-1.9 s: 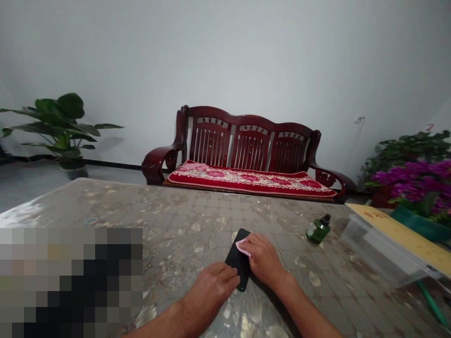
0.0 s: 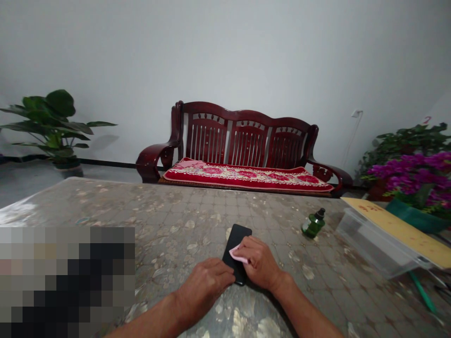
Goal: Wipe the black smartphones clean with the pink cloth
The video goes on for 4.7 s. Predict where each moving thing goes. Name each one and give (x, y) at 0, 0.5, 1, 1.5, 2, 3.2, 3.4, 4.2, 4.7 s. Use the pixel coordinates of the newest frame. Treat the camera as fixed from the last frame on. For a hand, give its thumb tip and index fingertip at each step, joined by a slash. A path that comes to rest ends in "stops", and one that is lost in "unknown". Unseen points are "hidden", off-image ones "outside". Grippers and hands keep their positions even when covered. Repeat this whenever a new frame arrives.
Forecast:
pink cloth: (237, 254) (263, 231) (264, 231) (254, 238) (243, 244) (248, 243) (239, 250) (246, 248) (244, 243)
left hand: (233, 282)/(236, 287) (222, 240)/(243, 238) (220, 248)/(242, 232) (216, 261)/(222, 240) (221, 260)/(221, 239) stops
right hand: (243, 254)/(232, 257) (261, 233)/(255, 226) (262, 231)/(256, 226) (259, 241)/(247, 236) (250, 245)/(240, 246) (250, 244)/(243, 245) (248, 254)/(238, 253) (252, 251)/(244, 252) (252, 248)/(241, 245)

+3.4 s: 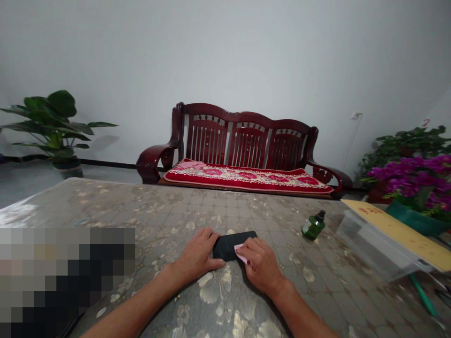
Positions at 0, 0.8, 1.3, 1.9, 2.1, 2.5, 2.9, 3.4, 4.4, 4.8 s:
black smartphone: (233, 245) (233, 245) (233, 246) (232, 246) (233, 246) (233, 246) (233, 246) (238, 242) (238, 231) (240, 234)
pink cloth: (240, 252) (247, 249) (244, 245) (239, 242) (249, 237) (250, 236) (243, 246) (264, 234) (266, 230) (263, 230)
left hand: (221, 262)/(222, 242) (221, 262)/(222, 242) (221, 262)/(221, 242) (221, 261)/(221, 241) (221, 261)/(221, 242) (221, 262)/(221, 242) (221, 262)/(222, 243) (220, 252)/(219, 246) (221, 223)/(224, 225) (224, 242)/(235, 220)
right hand: (248, 256)/(238, 255) (252, 252)/(244, 254) (252, 249)/(241, 246) (246, 243)/(237, 242) (252, 238)/(244, 238) (253, 238)/(245, 238) (251, 248)/(241, 247) (266, 237)/(256, 229) (258, 231)/(255, 225) (256, 232)/(253, 231)

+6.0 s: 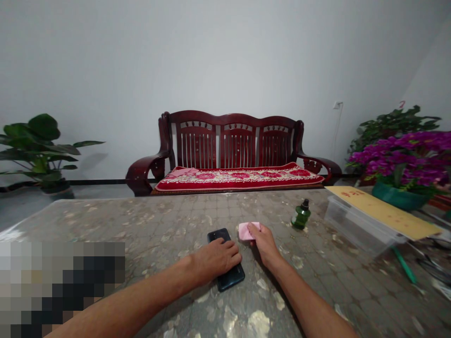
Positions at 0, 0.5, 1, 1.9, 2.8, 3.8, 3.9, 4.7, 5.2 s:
black smartphone: (226, 259) (220, 268) (220, 265) (217, 265) stops
pink cloth: (248, 231) (245, 231) (222, 243) (221, 240) (221, 242) (219, 252) (219, 251) (216, 249) (222, 245)
left hand: (229, 265)/(236, 264) (218, 284)/(237, 278) (220, 311)/(231, 287) (209, 302)/(226, 285) (211, 302)/(227, 286) (213, 299)/(227, 284) (213, 298)/(227, 284) (210, 303)/(227, 285) (208, 302)/(227, 286)
right hand: (248, 222)/(247, 230) (245, 225)/(243, 227) (227, 246)/(214, 244) (228, 242)/(216, 244) (228, 244)/(216, 244) (221, 250)/(212, 253) (222, 248)/(213, 251) (216, 247)/(210, 253) (222, 243)/(214, 248)

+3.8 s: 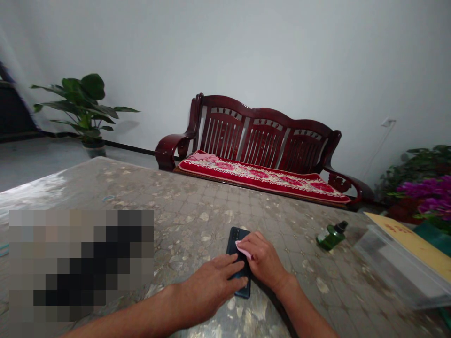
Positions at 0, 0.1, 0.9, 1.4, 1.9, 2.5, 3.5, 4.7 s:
left hand: (233, 294)/(248, 284) (233, 293)/(248, 284) (229, 296)/(247, 285) (227, 295)/(247, 285) (225, 293)/(246, 286) (228, 293)/(247, 287) (224, 293)/(245, 285) (229, 291)/(242, 290)
right hand: (245, 247)/(235, 247) (246, 246)/(236, 246) (239, 242)/(232, 247) (246, 240)/(237, 242) (245, 242)/(238, 244) (241, 252)/(232, 257) (244, 243)/(235, 246) (241, 256)/(234, 266)

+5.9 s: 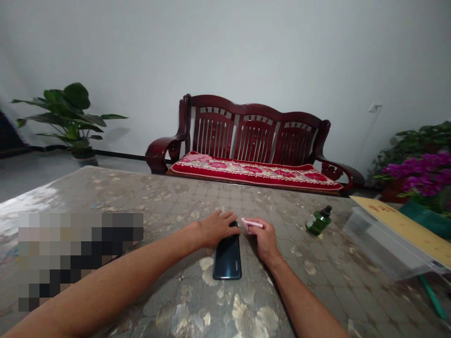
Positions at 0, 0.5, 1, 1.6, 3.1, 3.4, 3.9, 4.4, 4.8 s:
black smartphone: (228, 250) (226, 242) (220, 245) (220, 243) (223, 245) (222, 244) (225, 243) stops
pink cloth: (253, 223) (252, 224) (237, 238) (234, 238) (239, 239) (232, 248) (226, 253) (226, 257) (235, 253)
left hand: (215, 242)/(240, 237) (215, 253)/(211, 236) (205, 263)/(208, 242) (208, 261)/(215, 238) (209, 259)/(216, 238) stops
right hand: (250, 229)/(244, 221) (248, 227)/(243, 222) (242, 239)/(232, 241) (239, 239)/(228, 239) (244, 238)/(235, 243) (238, 249)/(229, 251) (230, 254)/(221, 254) (232, 258)/(221, 256) (240, 254)/(228, 253)

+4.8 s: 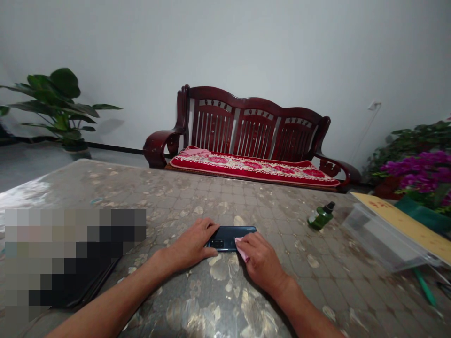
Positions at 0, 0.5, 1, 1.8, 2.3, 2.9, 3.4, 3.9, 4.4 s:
pink cloth: (241, 248) (241, 250) (246, 248) (251, 231) (255, 242) (255, 241) (250, 240) (248, 238) (246, 238)
right hand: (246, 249)/(234, 248) (245, 251)/(235, 251) (250, 248)/(241, 251) (255, 232)/(244, 230) (259, 242)/(251, 245) (259, 241)/(251, 245) (255, 239)/(247, 242) (253, 239)/(244, 241) (251, 240)/(242, 241)

